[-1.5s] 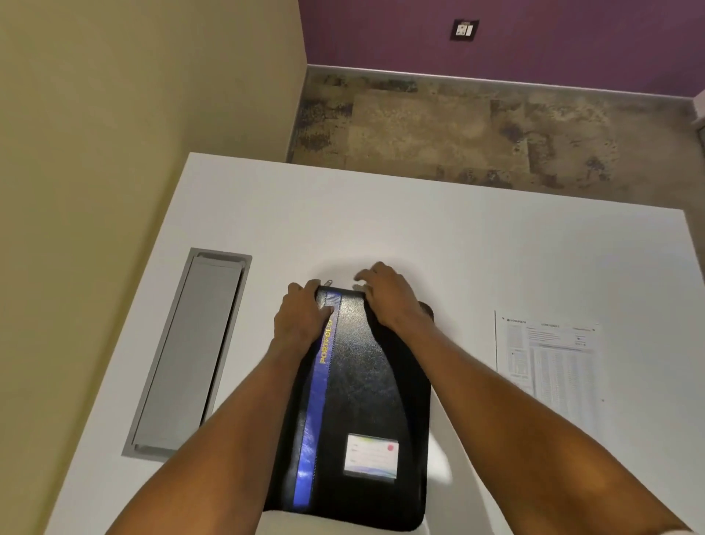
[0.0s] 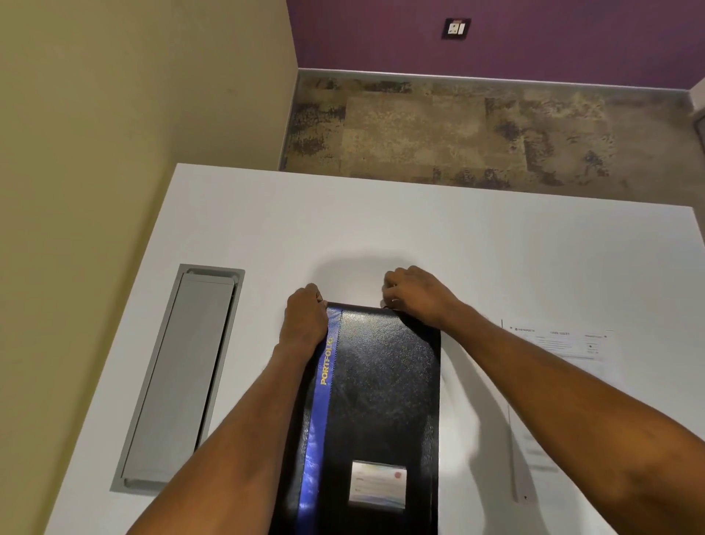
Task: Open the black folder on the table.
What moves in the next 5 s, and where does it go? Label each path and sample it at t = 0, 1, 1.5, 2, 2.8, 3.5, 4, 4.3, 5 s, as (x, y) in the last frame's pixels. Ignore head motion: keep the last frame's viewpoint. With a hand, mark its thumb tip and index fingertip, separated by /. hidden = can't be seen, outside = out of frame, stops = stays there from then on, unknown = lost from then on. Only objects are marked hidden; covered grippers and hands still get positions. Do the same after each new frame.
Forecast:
left hand: (316, 301)/(318, 307) (436, 340)/(442, 314) (435, 325)/(437, 326) (431, 325)/(438, 320) (454, 485)/(469, 426) outside/(427, 526) outside/(434, 525) outside/(444, 533) outside
right hand: (388, 306)/(389, 307) (450, 339)/(446, 344) (450, 348)/(448, 355) (443, 446)/(444, 439) outside outside outside outside outside/(405, 530)

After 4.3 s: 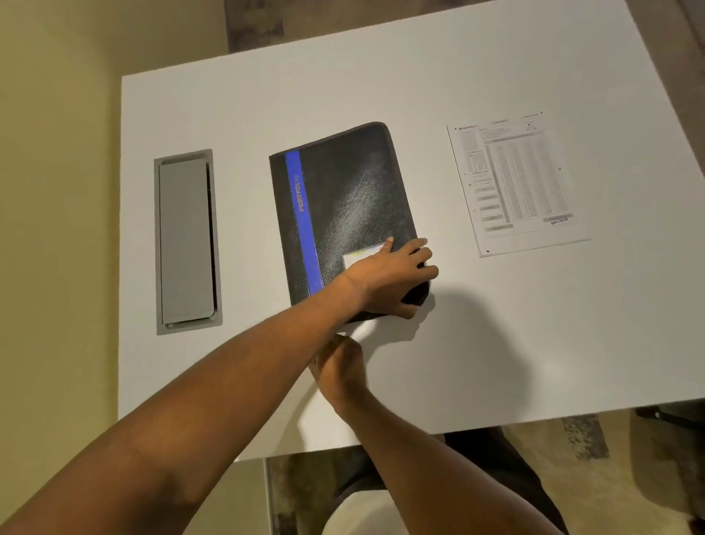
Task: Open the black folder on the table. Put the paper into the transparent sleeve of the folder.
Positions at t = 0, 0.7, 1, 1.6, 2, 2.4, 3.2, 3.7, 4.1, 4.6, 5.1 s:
black portfolio folder with blue stripe: (348, 228) (339, 225) (326, 238) (285, 250) (291, 256) stops
left hand: (412, 309)/(420, 276) (371, 288)/(358, 270) (265, 284)/(272, 244) (161, 318)/(135, 293) (217, 338)/(179, 319) (216, 339)/(187, 319) (412, 218)/(384, 190) (500, 195)/(474, 178) (497, 183)/(464, 173) (491, 181)/(492, 175) (489, 171)/(489, 160)
right hand: (319, 348)/(312, 354) (393, 331)/(390, 286) (404, 341)/(395, 293) (405, 346)/(397, 297) (413, 347)/(403, 300) (417, 343)/(408, 303) (504, 201)/(515, 162) (566, 166)/(579, 148) (566, 170)/(577, 150) (568, 176)/(578, 153) (597, 132)/(574, 135)

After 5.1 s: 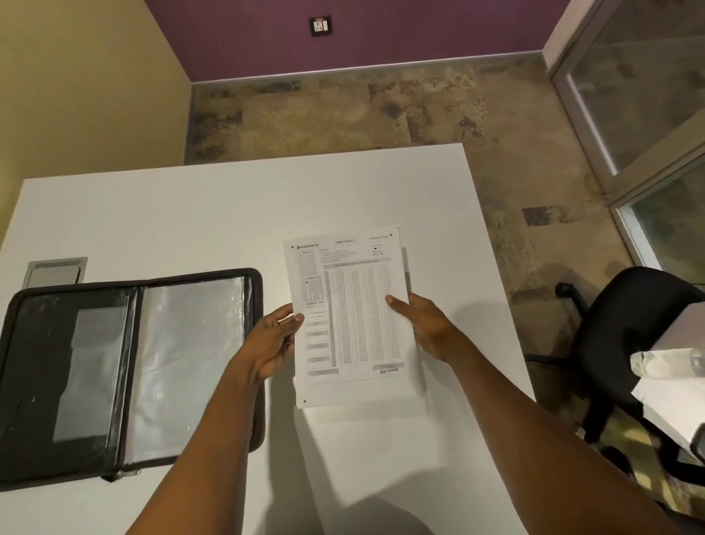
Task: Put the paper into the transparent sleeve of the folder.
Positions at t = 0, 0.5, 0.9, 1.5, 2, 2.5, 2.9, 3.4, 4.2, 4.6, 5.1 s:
printed white paper: (350, 314) (346, 293) (354, 320) (352, 320) (346, 323) (277, 361) (212, 360) (241, 303) (239, 275) (245, 262) (177, 212)
left hand: (305, 319)/(312, 306) (319, 300)/(317, 281) (327, 326)/(324, 307) (328, 331)/(321, 313) (317, 337)/(315, 324) (237, 363)/(246, 343) (164, 360)/(177, 341) (148, 306)/(152, 303) (158, 290)/(164, 293) (162, 294)/(166, 297) (173, 307)/(177, 304)
right hand: (386, 301)/(380, 294) (380, 304)/(376, 295) (376, 329)/(382, 314) (373, 333)/(380, 317) (366, 338)/(374, 318) (298, 361)/(298, 342) (221, 364)/(226, 347) (247, 301)/(255, 292) (244, 270)/(246, 263) (248, 259)/(256, 252) (183, 212)/(186, 205)

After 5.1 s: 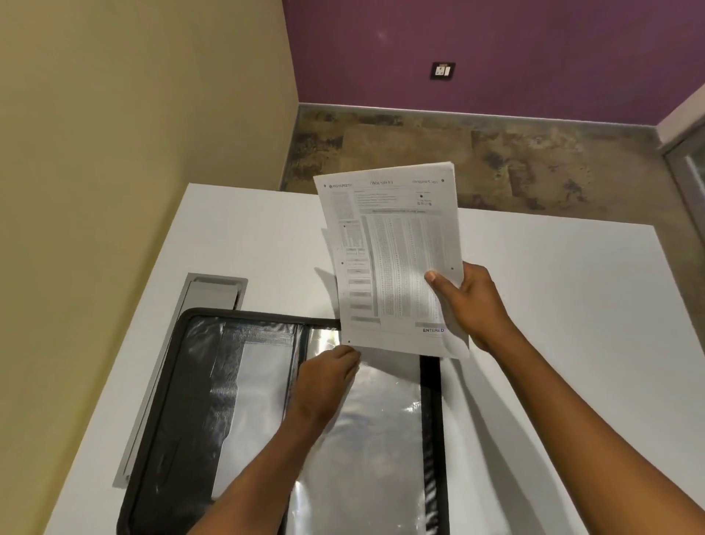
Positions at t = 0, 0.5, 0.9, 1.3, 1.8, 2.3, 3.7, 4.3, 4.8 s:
printed white paper: (394, 263) (345, 271) (357, 244) (357, 269) (345, 266) (346, 278) (352, 292) (354, 301) (360, 323)
left hand: (357, 363)/(359, 360) (363, 366)/(364, 365) (357, 364)/(360, 364) (363, 362)/(364, 361) (387, 343)/(383, 341) (397, 372)/(406, 367) (402, 358)/(410, 355) (410, 341)/(411, 346) (412, 326)/(414, 335)
right hand: (430, 272)/(426, 263) (378, 265)/(377, 262) (392, 244)/(390, 241) (390, 267)/(389, 267) (369, 267)/(364, 264) (368, 276)/(364, 271) (372, 288)/(370, 287) (388, 288)/(392, 298) (413, 321)/(423, 320)

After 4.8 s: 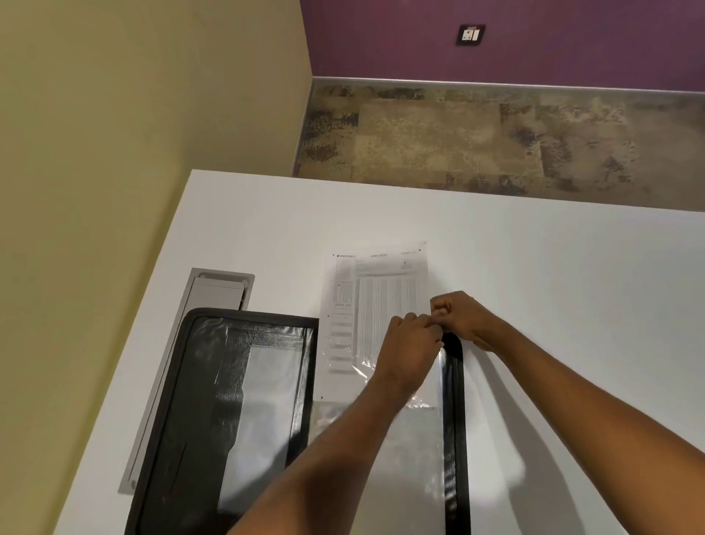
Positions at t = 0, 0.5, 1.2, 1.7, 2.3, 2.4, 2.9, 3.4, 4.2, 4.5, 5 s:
printed white paper: (374, 325) (376, 338) (379, 382) (384, 423) (379, 450) (378, 460) (375, 458) (381, 459) (405, 460) stops
left hand: (433, 332)/(436, 341) (438, 341)/(440, 346) (441, 345)/(438, 347) (435, 346)/(439, 347) (407, 350)/(414, 351) (405, 352)/(416, 361) (364, 363)/(353, 357) (354, 352)/(355, 355) (378, 346)/(383, 342) (393, 361)/(391, 353) (374, 393)/(367, 359)
right hand: (434, 325)/(445, 325) (425, 287)/(430, 290) (417, 296)/(414, 295) (410, 300)/(424, 336) (413, 320)/(416, 360) (407, 335)/(411, 364) (443, 364)/(429, 371) (463, 367)/(442, 368) (488, 365)/(475, 365) (464, 395)/(457, 377) outside/(449, 488)

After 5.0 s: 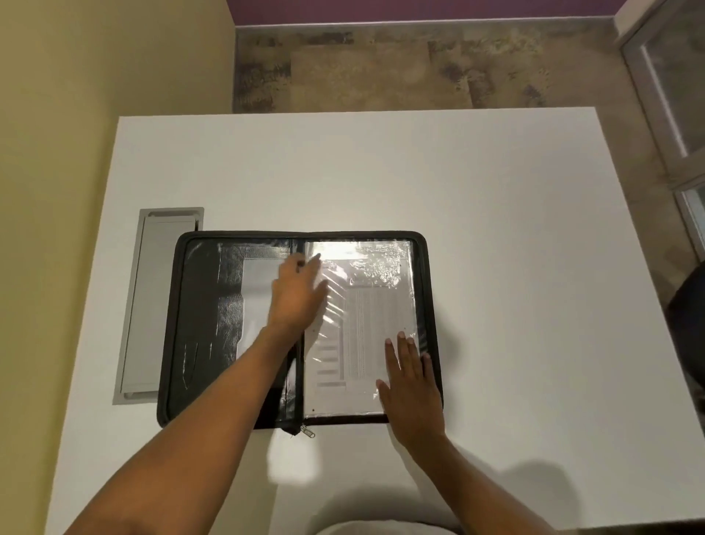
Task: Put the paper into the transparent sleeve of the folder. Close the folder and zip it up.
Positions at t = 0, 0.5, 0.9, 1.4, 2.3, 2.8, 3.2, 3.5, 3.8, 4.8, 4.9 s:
black portfolio folder with blue stripe: (298, 328) (297, 334) (313, 345) (338, 371) (447, 417) (428, 351) (422, 343) (423, 351) (426, 361) (417, 366) (418, 366)
printed white paper: (359, 333) (359, 333) (380, 340) (399, 355) (471, 382) hidden hidden hidden hidden hidden hidden
left hand: (325, 280)/(316, 256) (202, 296)/(176, 283) (197, 299)/(180, 305) (211, 304)/(192, 300) (412, 314)/(409, 292) (422, 380)/(414, 333) (423, 378)/(415, 336) (412, 388)/(407, 349) (377, 427)/(365, 387) (350, 457)/(358, 467) (351, 461)/(358, 470)
right hand: (381, 379)/(393, 340) (410, 389)/(425, 352) (430, 398)/(441, 358) (452, 402)/(458, 362) (430, 397)/(431, 329) (475, 377)/(476, 343) (468, 392)/(471, 349) (476, 399)/(474, 354) (444, 440)/(437, 407) (361, 470)/(357, 471) (362, 469)/(360, 475)

